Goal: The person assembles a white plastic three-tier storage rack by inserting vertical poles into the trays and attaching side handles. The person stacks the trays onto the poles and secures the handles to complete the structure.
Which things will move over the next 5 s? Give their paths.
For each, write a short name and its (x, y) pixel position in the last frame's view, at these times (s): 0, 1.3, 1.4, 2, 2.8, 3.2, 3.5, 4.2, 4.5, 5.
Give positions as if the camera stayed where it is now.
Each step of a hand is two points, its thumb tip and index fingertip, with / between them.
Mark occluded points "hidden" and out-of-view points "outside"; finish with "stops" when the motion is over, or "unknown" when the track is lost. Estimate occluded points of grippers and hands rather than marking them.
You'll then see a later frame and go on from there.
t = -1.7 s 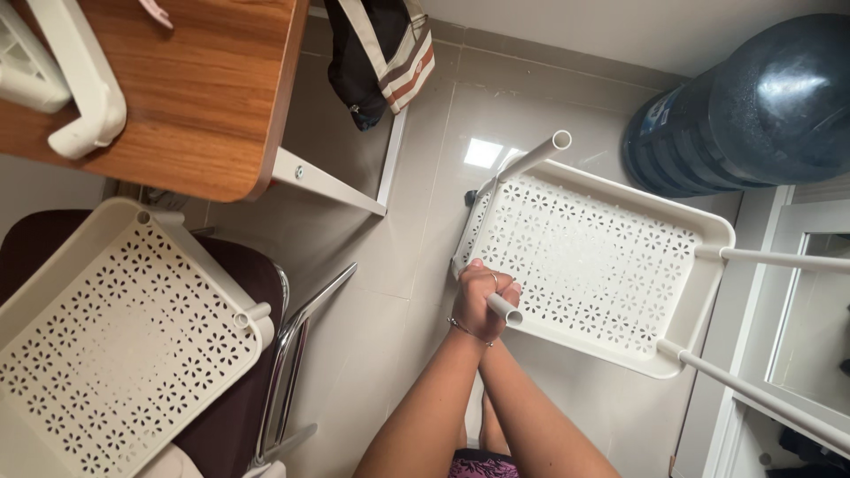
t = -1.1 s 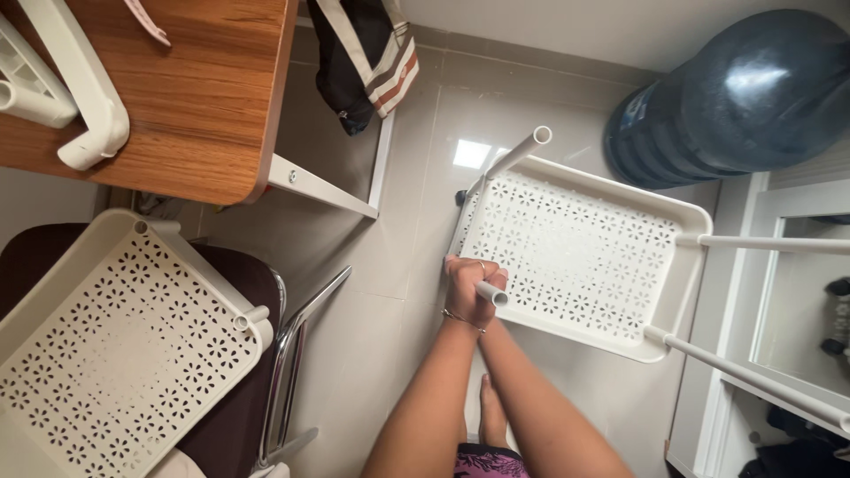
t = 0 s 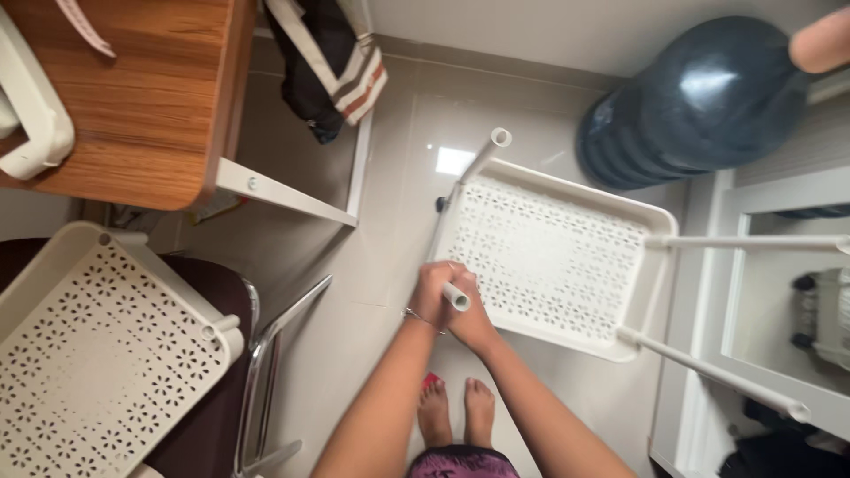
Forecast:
white wheeled rack base with poles: (545, 259) (502, 272) (492, 262) stops
white rack pole: (453, 295) (395, 343) (387, 347) stops
white perforated plastic tray: (96, 361) (96, 361) (96, 361) (71, 391) (47, 374) (74, 378) (92, 370) (77, 373) outside (242, 445)
left hand: (465, 266)/(455, 281) (399, 338)/(390, 307) (376, 332)/(377, 303) (214, 364)/(216, 355) (39, 423)/outside (74, 454)/(19, 454) (96, 425)/(51, 440) outside outside outside
right hand: (442, 302)/(452, 282) (610, 333)/(617, 328) (585, 340)/(591, 337) (497, 284)/(499, 274) (130, 327)/(140, 292) (166, 349)/(178, 301) (199, 323)/(193, 294) (192, 342)/(181, 314) (161, 399)/(143, 346) (558, 421)/(558, 366)

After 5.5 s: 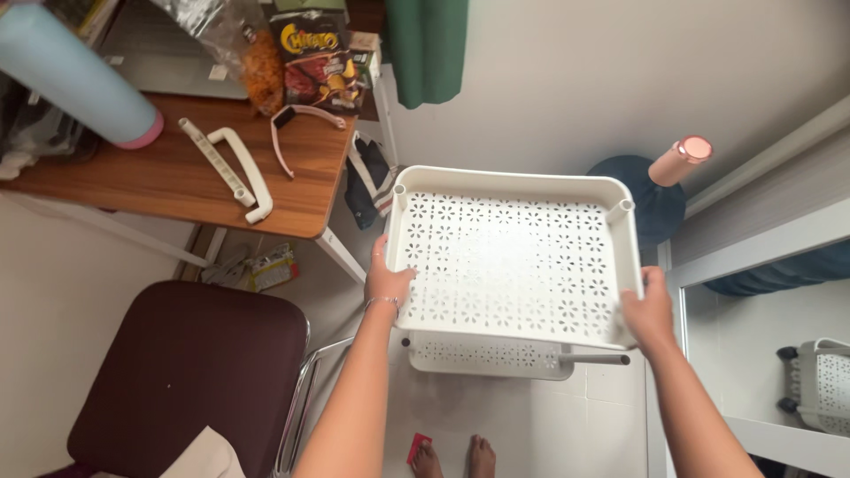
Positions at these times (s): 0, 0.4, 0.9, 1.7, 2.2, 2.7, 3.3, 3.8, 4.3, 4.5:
white perforated plastic tray: (511, 260) (516, 252) (506, 257) (522, 299) (516, 304) (512, 311) stops
left hand: (414, 275)/(389, 238) (416, 272)/(405, 257) (398, 283)/(395, 295) (412, 331)/(409, 341) (412, 341)/(406, 330) (410, 338)/(401, 332) (410, 340)/(408, 340) (410, 339)/(408, 340) (408, 346)/(404, 346) (401, 336)/(374, 340)
right hand: (627, 290)/(638, 274) (624, 278)/(638, 263) (617, 296)/(621, 280) (639, 337)/(645, 324) (633, 348)/(635, 334) (628, 351)/(620, 360) (630, 361)/(613, 359) (625, 351)/(625, 347) (624, 345)/(624, 342) (629, 342)/(620, 342)

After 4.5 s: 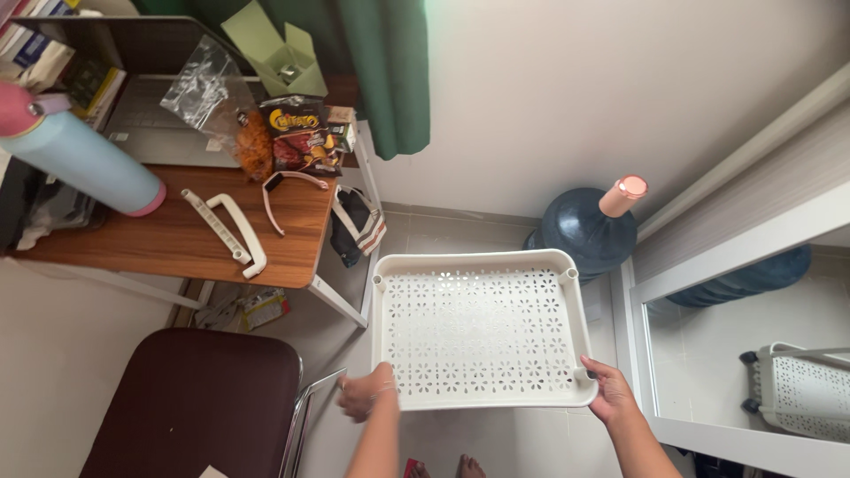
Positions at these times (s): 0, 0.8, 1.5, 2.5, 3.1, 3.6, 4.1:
left hand: (382, 366)/(358, 371) (540, 405)/(563, 399) (548, 406)/(566, 402) (541, 410)/(564, 402) (352, 360)/(352, 380) (367, 376)/(381, 386) (386, 386)/(391, 391)
right hand: (584, 357)/(579, 358) (574, 373)/(570, 369) (571, 375)/(559, 376) (575, 376)/(556, 381) (574, 347)/(567, 360) (570, 371)/(579, 377) (578, 370)/(590, 373)

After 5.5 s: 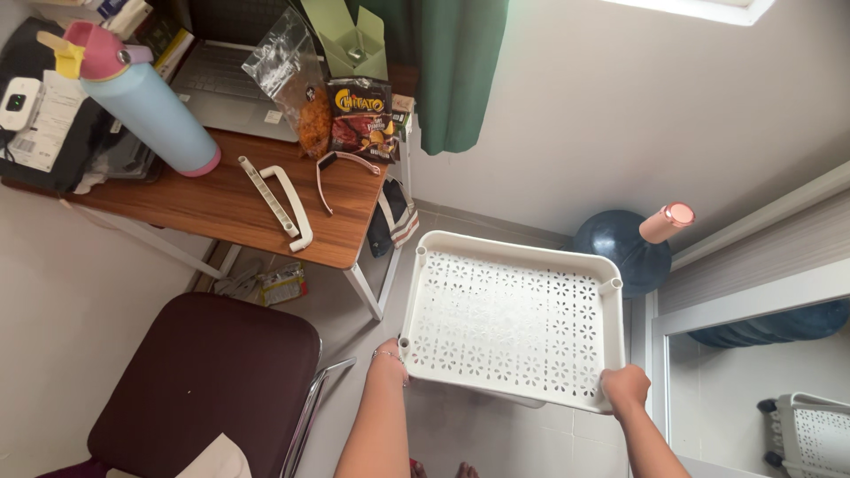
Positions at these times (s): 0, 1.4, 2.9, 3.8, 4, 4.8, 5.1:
left hand: (400, 339)/(410, 342) (397, 343)/(406, 350) (401, 344)/(411, 344) (399, 316)/(405, 350) (402, 309)/(407, 351) (553, 391)/(559, 351) (596, 412)/(609, 377)
right hand: (605, 377)/(613, 379) (607, 395)/(611, 396) (606, 396)/(612, 398) (605, 400)/(610, 399) (602, 402)/(608, 406) (592, 382)/(639, 372) (616, 394)/(607, 392)

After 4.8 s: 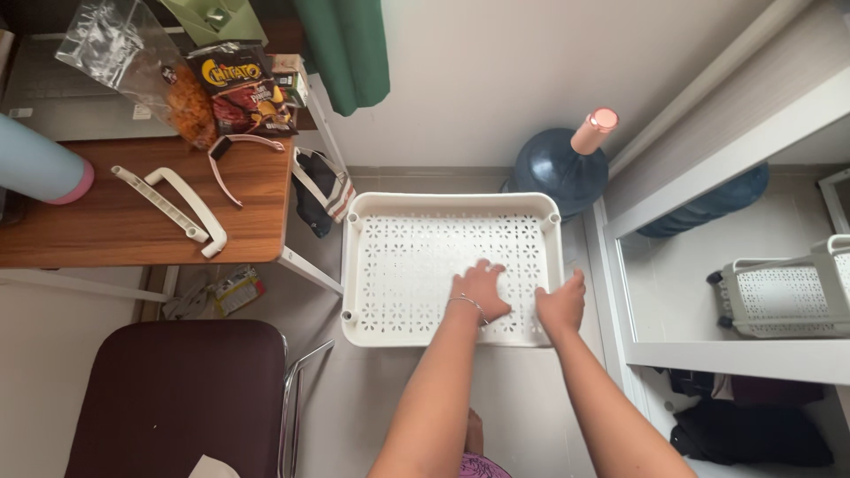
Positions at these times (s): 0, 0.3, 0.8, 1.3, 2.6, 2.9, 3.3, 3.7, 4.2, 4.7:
left hand: (500, 308)/(500, 270) (543, 315)/(549, 280) (559, 339)/(563, 284) (551, 334)/(560, 283) (560, 332)/(524, 273) (539, 357)/(524, 282) (541, 343)/(522, 279) (526, 327)/(517, 284) (327, 287)/(319, 292) (340, 312)/(347, 322)
right hand: (538, 289)/(578, 268) (563, 294)/(556, 295) (549, 307)/(533, 308) (542, 301)/(527, 311) (521, 286)/(531, 294) (517, 288)/(534, 304) (524, 280)/(536, 301) (539, 278)/(576, 259) (352, 283)/(361, 282) (334, 304)/(351, 307)

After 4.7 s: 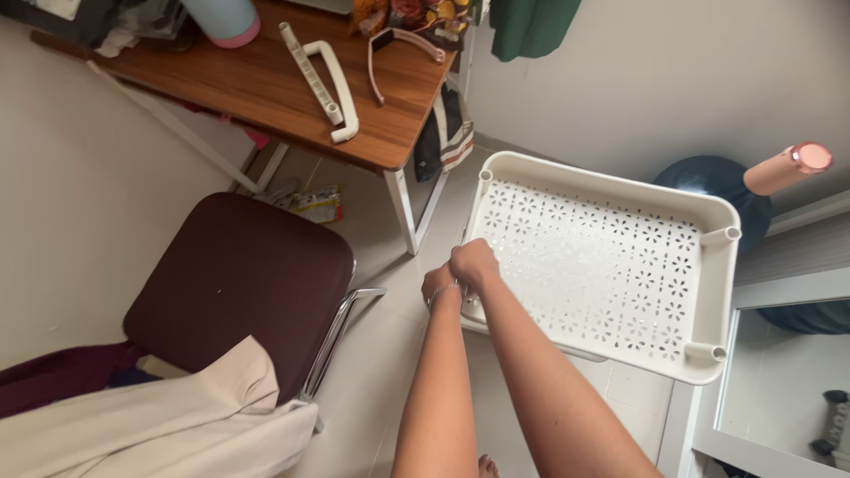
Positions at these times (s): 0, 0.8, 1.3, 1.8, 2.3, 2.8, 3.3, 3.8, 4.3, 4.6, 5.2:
white perforated plastic tray: (595, 268) (595, 263) (594, 265) (581, 263) (567, 273) (570, 272) (576, 268) (590, 267) (593, 262) (589, 255) (586, 262)
left hand: (450, 256)/(450, 270) (453, 259)/(453, 275) (640, 193)/(647, 167) (747, 228)/(737, 205) (726, 225)/(736, 216) (728, 229)/(729, 214) (735, 227)/(735, 204) (777, 202)/(760, 179) (772, 230)/(738, 206) (774, 228)/(737, 220) (659, 177)/(650, 159)
right hand: (451, 245)/(464, 256) (454, 250)/(475, 254) (679, 191)/(677, 194) (698, 221)/(690, 223) (653, 248)/(652, 245) (663, 249)/(653, 254) (690, 215)/(679, 229) (682, 216)/(692, 212) (687, 216)/(689, 208) (688, 204)/(688, 201) (694, 188)/(702, 190)

